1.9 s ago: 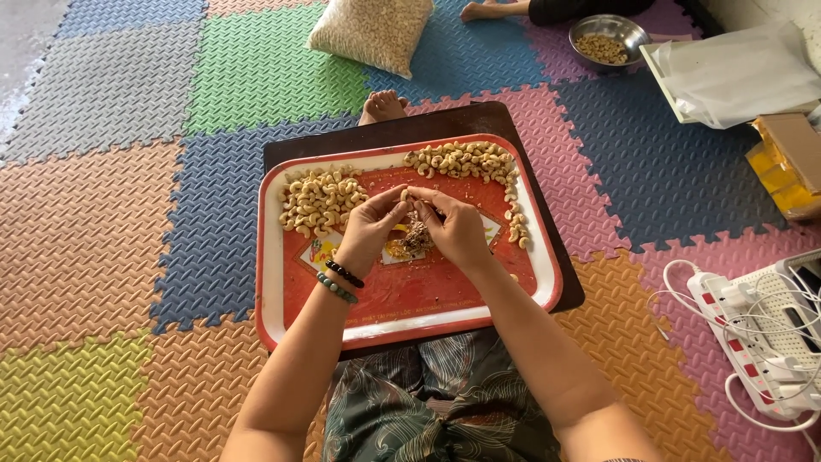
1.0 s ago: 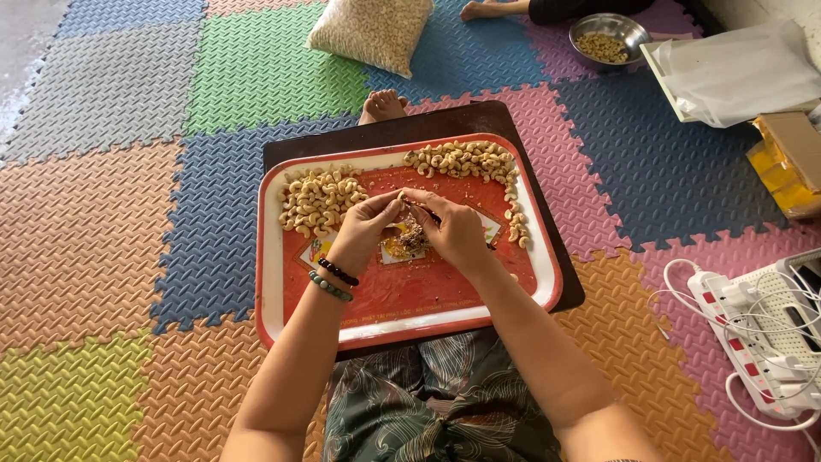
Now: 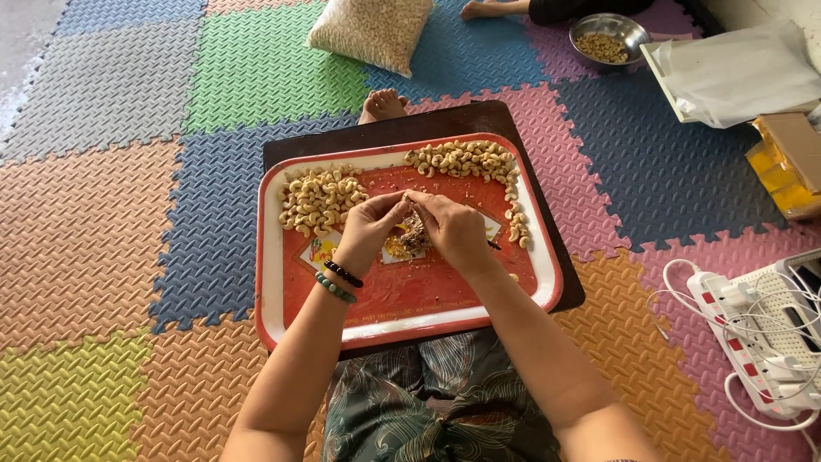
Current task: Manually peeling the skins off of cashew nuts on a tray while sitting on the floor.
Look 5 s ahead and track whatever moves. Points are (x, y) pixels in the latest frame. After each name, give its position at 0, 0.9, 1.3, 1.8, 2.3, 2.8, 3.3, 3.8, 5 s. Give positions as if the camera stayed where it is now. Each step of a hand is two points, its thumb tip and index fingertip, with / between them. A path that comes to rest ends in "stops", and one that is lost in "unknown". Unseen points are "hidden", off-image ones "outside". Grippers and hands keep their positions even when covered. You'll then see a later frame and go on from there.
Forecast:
small black-handled knife: (454, 221) (442, 212) (497, 192) (455, 226) (455, 226) (457, 225) (540, 264) (454, 210) (436, 216)
cashew nut: (407, 198) (406, 190) (391, 183) (417, 202) (420, 204) (421, 205) hidden hidden hidden
cashew nut: (513, 277) (513, 277) (513, 277) (513, 277) (513, 277) (511, 277) (509, 276) (429, 211) (398, 198)
left hand: (406, 203)/(406, 191) (403, 201)/(401, 188) (382, 191)/(385, 184) (404, 205)/(411, 203) (409, 207)/(415, 202) (412, 210)/(418, 205) (347, 187)/(348, 173) (424, 218)/(425, 201) (389, 202)/(392, 188)
right hand: (415, 207)/(408, 196) (419, 202)/(409, 186) (480, 186)/(482, 152) (431, 217)/(423, 195) (432, 215)/(424, 200) (437, 214)/(428, 206) (515, 285)/(512, 256) (430, 220)/(435, 183) (410, 209)/(403, 193)

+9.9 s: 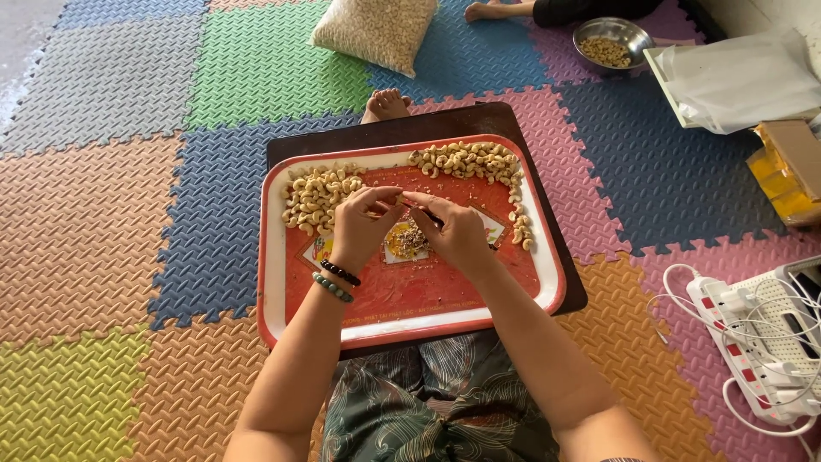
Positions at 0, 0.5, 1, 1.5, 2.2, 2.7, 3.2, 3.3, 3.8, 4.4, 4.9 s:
small black-handled knife: (435, 219) (453, 224) (493, 223) (474, 222) (448, 217) (445, 218) (447, 218) (447, 218) (446, 219) (467, 226) (447, 220)
cashew nut: hidden hidden (470, 243) (445, 224) (410, 200) (413, 204) (416, 201) (417, 202) (411, 201) (415, 205) (413, 197)
left hand: (402, 206)/(398, 189) (406, 210)/(401, 193) (342, 193)/(341, 170) (437, 227)/(440, 210) (408, 207)/(405, 185) (414, 212)/(409, 192) (411, 210)/(410, 196) (411, 210)/(411, 198) (411, 209)/(405, 192) (412, 209)/(411, 201) (407, 202)/(407, 184)
right hand: (408, 214)/(404, 193) (417, 205)/(409, 194) (475, 234)/(471, 198) (456, 241)/(450, 189) (424, 212)/(416, 194) (419, 214)/(416, 197) (420, 213)/(418, 200) (422, 214)/(420, 196) (422, 214)/(416, 196) (427, 214)/(417, 203) (421, 213)/(416, 195)

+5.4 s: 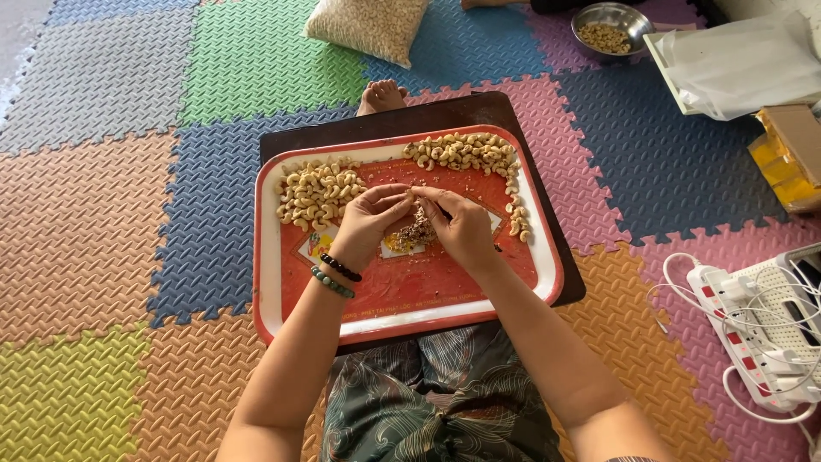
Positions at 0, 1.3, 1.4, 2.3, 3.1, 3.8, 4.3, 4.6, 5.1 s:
small black-handled knife: (444, 213) (440, 217) (441, 217) (443, 215) (443, 218) (447, 213) (445, 214) (444, 215) (525, 182)
left hand: (407, 201)/(404, 186) (410, 205)/(404, 191) (409, 206)/(403, 190) (407, 201)/(401, 186) (410, 204)/(406, 185) (405, 199)/(403, 184) (403, 200)/(405, 188) (399, 199)/(406, 186) (338, 180)/(330, 159)
right hand: (419, 201)/(411, 188) (418, 210)/(409, 196) (418, 210)/(409, 196) (420, 205)/(413, 193) (415, 204)/(409, 193) (424, 201)/(418, 191) (422, 202)/(415, 193) (420, 205)/(413, 192) (512, 188)/(510, 160)

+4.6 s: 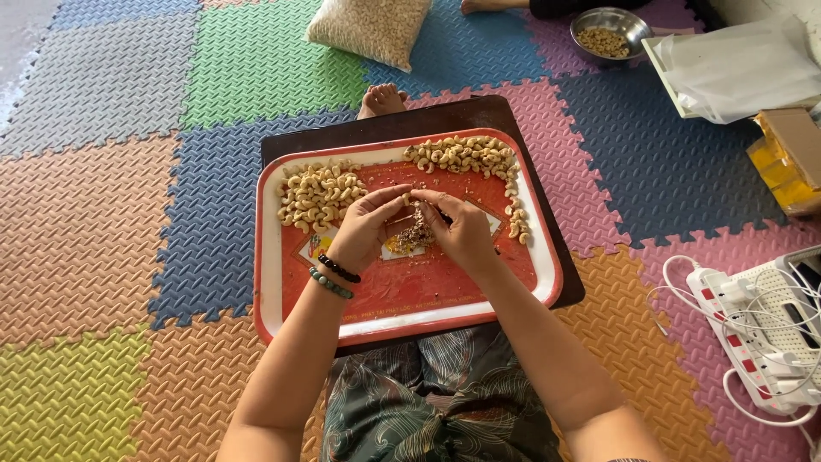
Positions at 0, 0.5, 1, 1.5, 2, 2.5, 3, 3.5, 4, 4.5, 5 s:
small black-handled knife: (444, 216) (525, 182) (481, 182) (440, 192) (432, 207) (437, 195) (440, 196) (442, 199) (434, 209) stops
left hand: (399, 200)/(406, 187) (338, 181)/(330, 161) (397, 203)/(399, 186) (398, 199)/(400, 185) (391, 195)/(395, 179) (403, 200)/(402, 188) (407, 204)/(405, 193) (391, 198)/(391, 184) stops
right hand: (420, 206)/(413, 193) (512, 189)/(510, 161) (459, 201)/(454, 157) (416, 189)/(411, 170) (411, 201)/(400, 184) (402, 203)/(415, 168) (412, 202)/(423, 160) (423, 189)/(414, 168) (409, 205)/(401, 189) (407, 202)/(399, 188) (414, 198)/(403, 185)

